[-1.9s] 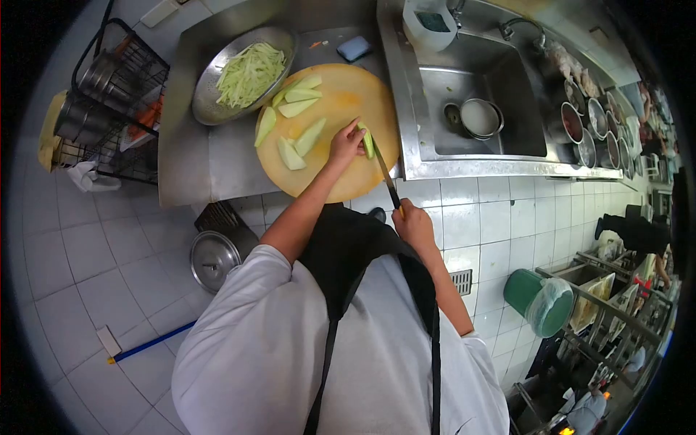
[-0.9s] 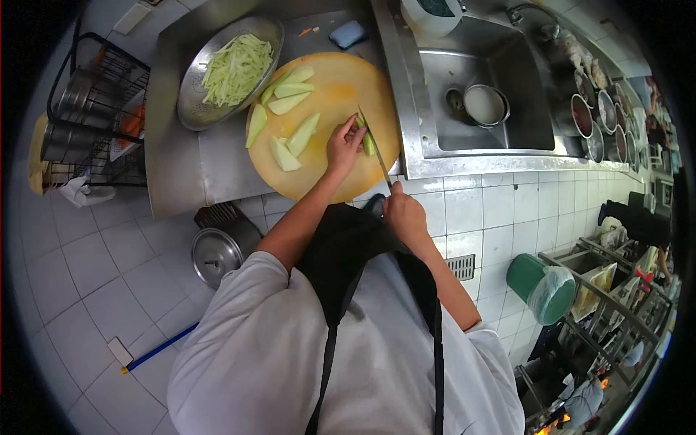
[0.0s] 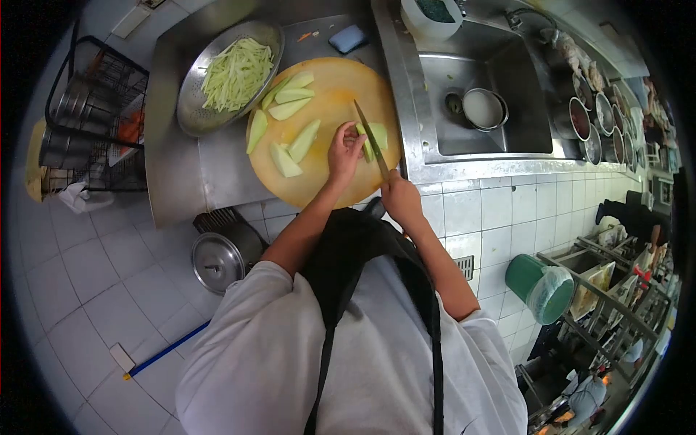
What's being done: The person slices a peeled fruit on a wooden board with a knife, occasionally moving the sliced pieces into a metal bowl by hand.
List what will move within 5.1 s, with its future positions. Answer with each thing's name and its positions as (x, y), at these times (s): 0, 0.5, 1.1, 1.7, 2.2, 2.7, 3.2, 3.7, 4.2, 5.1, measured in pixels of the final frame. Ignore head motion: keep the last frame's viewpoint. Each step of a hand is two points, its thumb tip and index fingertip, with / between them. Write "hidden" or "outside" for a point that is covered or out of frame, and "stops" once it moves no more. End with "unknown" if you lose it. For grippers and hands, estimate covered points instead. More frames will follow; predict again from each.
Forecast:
kitchen knife with orange handle: (375, 149) (378, 158) (375, 157) (368, 146) (365, 144) (391, 150) (382, 166) (378, 176) (372, 181) (369, 175)
peeled pale green fruit wedge: (365, 144) (367, 147) (365, 147) (364, 147) (363, 147) (360, 151) (326, 135) (346, 154) (352, 158) (354, 156)
left hand: (365, 137)/(356, 123) (363, 135)/(357, 124) (363, 135)/(355, 124) (361, 135)/(354, 124) (360, 138)/(354, 130) (353, 139)/(363, 128) (326, 143)/(320, 139) (344, 156)/(343, 156) (352, 147)/(347, 149) (351, 146)/(349, 148)
right hand: (386, 184)/(393, 180) (394, 200)/(397, 193) (388, 196)/(392, 193) (379, 182)/(384, 180) (377, 175)/(382, 174) (397, 184)/(403, 186) (395, 200)/(400, 200) (390, 205)/(395, 206) (388, 211)/(392, 211) (383, 210)/(386, 207)

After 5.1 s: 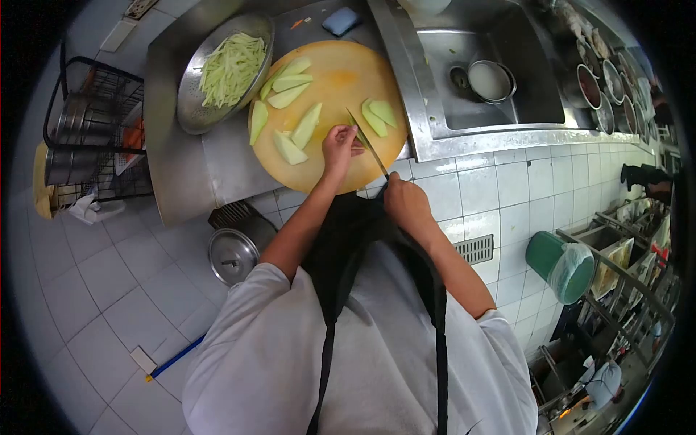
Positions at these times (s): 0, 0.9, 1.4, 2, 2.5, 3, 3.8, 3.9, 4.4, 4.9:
kitchen knife with orange handle: (375, 154) (372, 151) (369, 146) (365, 135) (397, 132) (427, 152) (410, 148) (411, 151) (397, 153) (384, 175)
peeled pale green fruit wedge: (359, 137) (358, 138) (359, 137) (354, 134) (351, 125) (370, 133) (372, 113) (365, 112) (339, 113) (328, 140)
left hand: (354, 126)/(353, 130) (353, 128)/(354, 130) (355, 127)/(354, 130) (347, 130)/(348, 131) (350, 129)/(345, 124) (367, 108)/(368, 93) (380, 130)/(367, 107) (369, 127)/(357, 108) (342, 114)/(346, 112) (329, 141)/(321, 128)
right hand: (393, 190)/(396, 186) (393, 192)/(397, 190) (388, 182)/(390, 180) (379, 165)/(383, 163) (406, 170)/(412, 172) (432, 190)/(437, 194) (419, 185)/(426, 188) (420, 185)/(426, 188) (410, 187)/(417, 188) (402, 201)/(409, 200)

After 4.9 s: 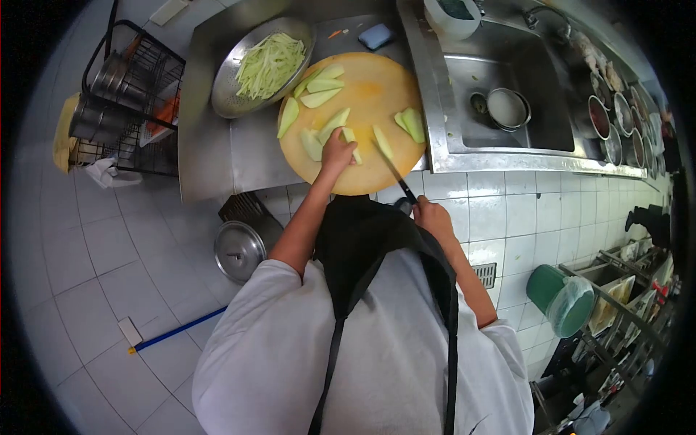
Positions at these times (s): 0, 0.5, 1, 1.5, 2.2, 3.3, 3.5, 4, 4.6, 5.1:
kitchen knife with orange handle: (400, 181) (393, 168) (385, 167) (379, 161) (371, 151) (409, 144) (409, 149) (413, 150) (401, 153) (396, 147)
peeled pale green fruit wedge: (351, 144) (370, 142) (367, 145) (366, 144) (364, 146) (378, 134) (388, 135) (395, 132) (383, 138) (382, 137)
left hand: (353, 143)/(347, 131) (366, 134)/(359, 125) (364, 136)/(356, 127) (363, 136)/(356, 128) (361, 137)/(356, 129) (370, 123)/(368, 118) (382, 124)/(379, 121) (400, 134)/(386, 122) (382, 134)/(376, 132) (370, 120)/(392, 122)
right hand: (415, 207)/(421, 207) (408, 200)/(414, 199) (402, 199)/(407, 198) (394, 196)/(400, 193) (386, 181)/(389, 180) (416, 174)/(423, 180) (416, 176)/(422, 182) (422, 178)/(428, 182) (413, 181)/(419, 183) (404, 170)/(404, 176)

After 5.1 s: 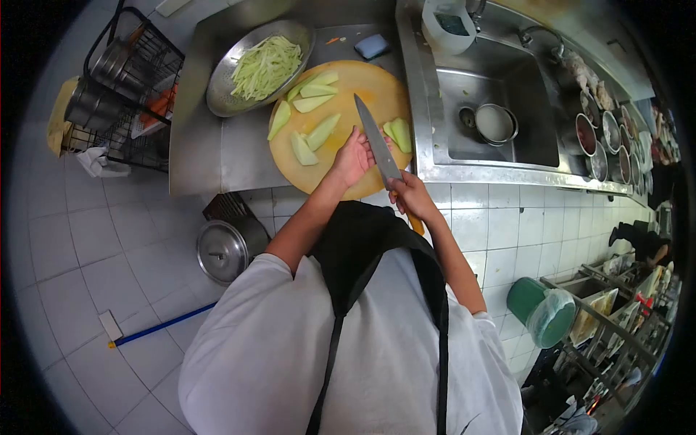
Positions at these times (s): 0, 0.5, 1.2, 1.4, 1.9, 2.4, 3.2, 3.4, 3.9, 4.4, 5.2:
kitchen knife with orange handle: (383, 156) (411, 151) (393, 177) (397, 175) (392, 179) (396, 168) (396, 171) (392, 170) (391, 155) (387, 165) (389, 164)
left hand: (360, 128)/(381, 131) (376, 142)/(367, 140) (377, 142)/(369, 135) (373, 142)/(368, 138) (370, 140)/(364, 134) (356, 136)/(350, 134) (378, 149)/(370, 146) (376, 147)/(370, 143) (376, 150)/(375, 143) (374, 151)/(374, 145) (376, 149)/(375, 148)
right hand: (390, 178)/(389, 184) (410, 173)/(410, 180) (403, 208)/(408, 209) (405, 209)/(410, 211) (402, 212)/(409, 214) (404, 199)/(410, 201) (405, 200)/(411, 204) (404, 200)/(409, 203) (401, 187)/(404, 188) (401, 196)/(404, 196) (401, 194)/(406, 196)

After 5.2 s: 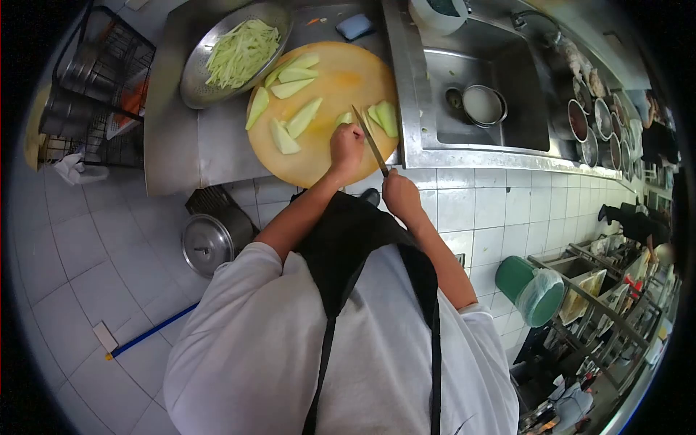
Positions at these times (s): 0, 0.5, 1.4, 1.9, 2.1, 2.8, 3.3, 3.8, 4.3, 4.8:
kitchen knife with orange handle: (375, 150) (377, 157) (377, 150) (373, 155) (373, 152) (368, 149) (365, 141) (362, 142) (366, 151) (366, 142)
left hand: (360, 134)/(359, 133) (359, 134)/(358, 134) (344, 138)/(342, 125) (350, 140)/(347, 124) (351, 139)/(347, 123) (350, 140)/(349, 125) (348, 141)/(345, 126) (349, 140)/(345, 126) (347, 141)/(343, 129) (346, 142)/(343, 131)
right hand: (389, 180)/(394, 183) (391, 191)/(396, 192) (386, 181)/(392, 184) (385, 185)/(391, 187) (386, 186)/(392, 186) (381, 178)/(387, 180) (375, 170)/(381, 171) (380, 170)/(384, 171) (383, 182)/(389, 184) (376, 170)/(383, 170)

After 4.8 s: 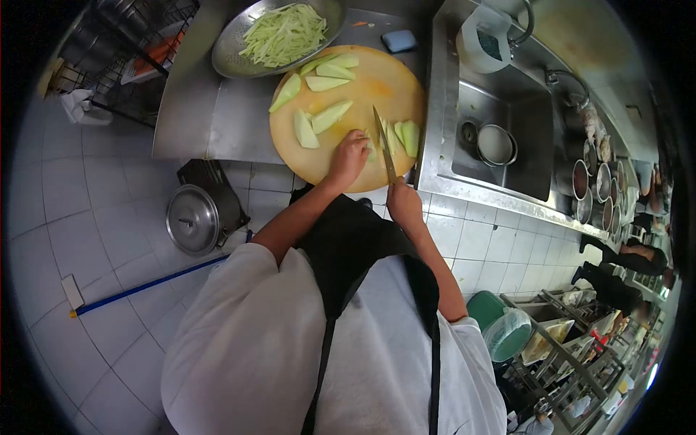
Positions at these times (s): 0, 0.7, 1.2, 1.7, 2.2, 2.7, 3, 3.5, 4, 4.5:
kitchen knife with orange handle: (387, 156) (382, 159) (382, 167) (378, 161) (378, 167) (375, 162) (397, 146) (388, 165) (395, 162) (389, 166)
peeled pale green fruit wedge: (369, 145) (368, 149) (370, 151) (368, 150) (369, 155) (368, 152) (380, 135) (406, 143) stops
stack of pale green fruit slices: (408, 137) (408, 137) (408, 137) (408, 137) (408, 137) (408, 137) (408, 137) (412, 137) (381, 101) (369, 151)
left hand: (368, 151)/(367, 139) (366, 150)/(365, 142) (366, 157)/(367, 151) (366, 157)/(367, 152) (363, 160)/(365, 154) (365, 160)/(366, 155) (371, 126)/(372, 119) (412, 142)/(405, 123) (379, 107)/(377, 97) (365, 165)/(363, 147)

